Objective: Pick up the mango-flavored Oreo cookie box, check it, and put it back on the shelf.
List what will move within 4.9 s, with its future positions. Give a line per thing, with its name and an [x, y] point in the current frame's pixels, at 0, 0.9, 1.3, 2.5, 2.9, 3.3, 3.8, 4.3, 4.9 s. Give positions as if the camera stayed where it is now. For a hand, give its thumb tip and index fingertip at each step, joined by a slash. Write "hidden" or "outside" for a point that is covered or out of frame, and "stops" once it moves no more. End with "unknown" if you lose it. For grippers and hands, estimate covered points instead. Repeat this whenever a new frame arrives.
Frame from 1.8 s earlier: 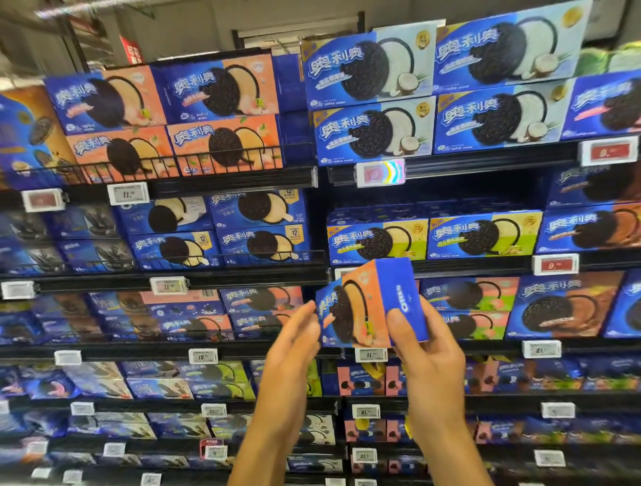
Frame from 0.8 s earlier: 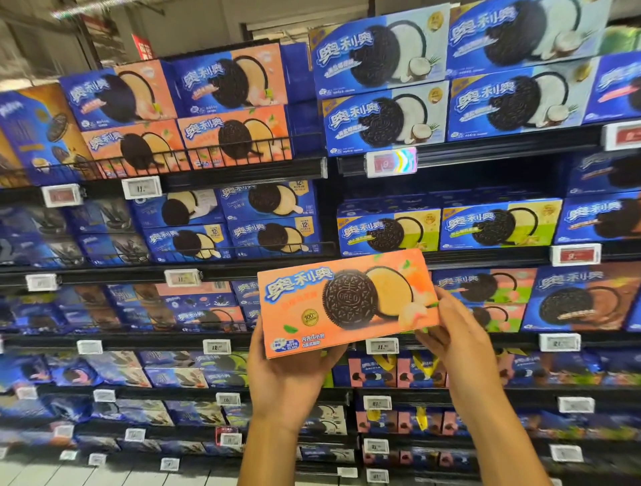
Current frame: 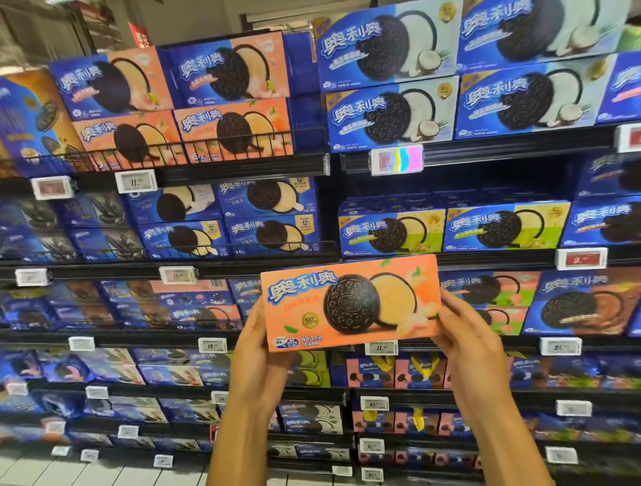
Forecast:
peach-and-blue Oreo cookie box: [352, 302] [259, 269] [227, 269] [209, 284] [210, 274] [211, 272] [203, 264] [164, 264] [207, 265]
left hand: [269, 306]/[283, 290] [187, 269]/[192, 260] [151, 268]/[170, 259] [135, 265]/[166, 268] [131, 263]/[153, 249] [136, 265]/[148, 243] [125, 262]/[151, 248] [146, 263]/[170, 249] [136, 263]/[152, 249]
right hand: [438, 309]/[429, 294] [306, 290]/[322, 249] [270, 293]/[288, 259] [276, 270]/[259, 267] [281, 278]/[276, 255] [281, 274]/[273, 248] [276, 266]/[252, 258] [165, 271]/[198, 246] [260, 264]/[248, 250]

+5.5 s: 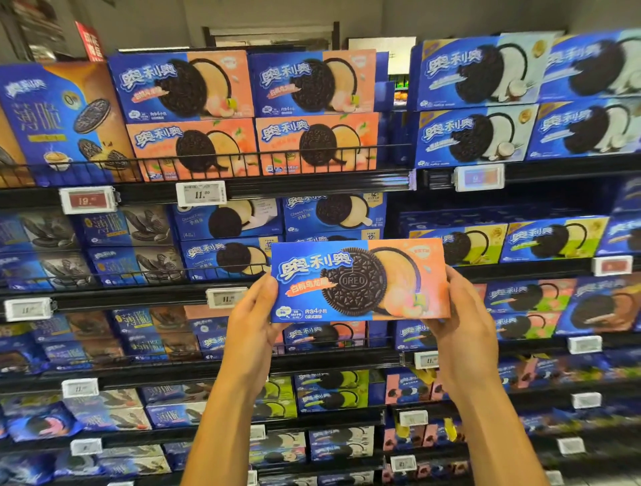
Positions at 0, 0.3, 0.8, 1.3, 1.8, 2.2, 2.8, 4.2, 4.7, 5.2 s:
peach-and-blue Oreo cookie box: [360, 280] [387, 276] [412, 264] [418, 240] [419, 243] [418, 241] [421, 254] [408, 258] [387, 258] [396, 248]
left hand: [276, 279]/[292, 269] [334, 284]/[333, 253] [410, 270]/[394, 234] [337, 255]/[343, 242] [330, 250]/[341, 245] [325, 271]/[331, 242] [350, 268]/[326, 240] [324, 272]/[313, 249] [318, 281]/[329, 274] [320, 268]/[328, 271]
right hand: [442, 282]/[436, 265] [438, 282]/[426, 267] [431, 283]/[417, 273] [508, 237]/[484, 220] [507, 226]/[485, 221] [511, 240]/[486, 224] [502, 253]/[493, 228] [497, 248]/[483, 233] [458, 253]/[462, 217] [475, 243]/[470, 219]

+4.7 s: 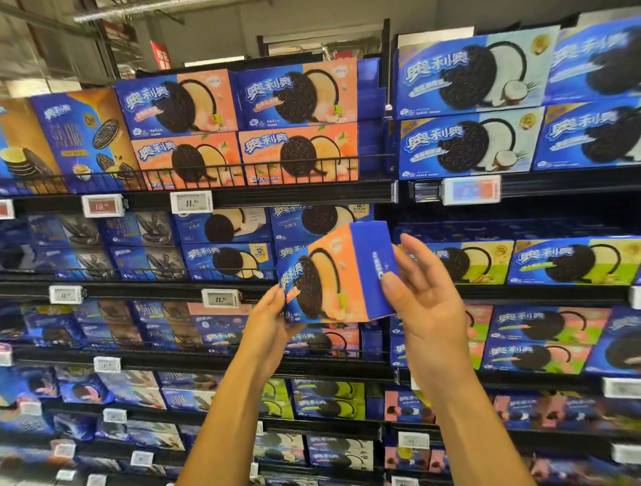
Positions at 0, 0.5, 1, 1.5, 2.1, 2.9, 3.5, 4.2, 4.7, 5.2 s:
peach-and-blue Oreo cookie box: [340, 275] [348, 266] [368, 265] [376, 256] [374, 245] [301, 151] [286, 80] [291, 92] stops
left hand: [284, 292]/[299, 285] [283, 280]/[290, 283] [288, 270]/[283, 252] [294, 262]/[286, 244] [291, 264]/[278, 235] [219, 162]/[210, 143] [226, 93]/[218, 75] [248, 115]/[233, 89] [247, 116]/[225, 77] [251, 120]/[223, 75]
right hand: [385, 279]/[402, 238] [412, 268]/[417, 241] [446, 272]/[439, 254] [461, 256]/[445, 236] [457, 239]/[444, 220] [377, 139]/[378, 134] [353, 67]/[355, 59] [353, 84]/[338, 81] [345, 102]/[356, 80] [343, 97]/[350, 84]

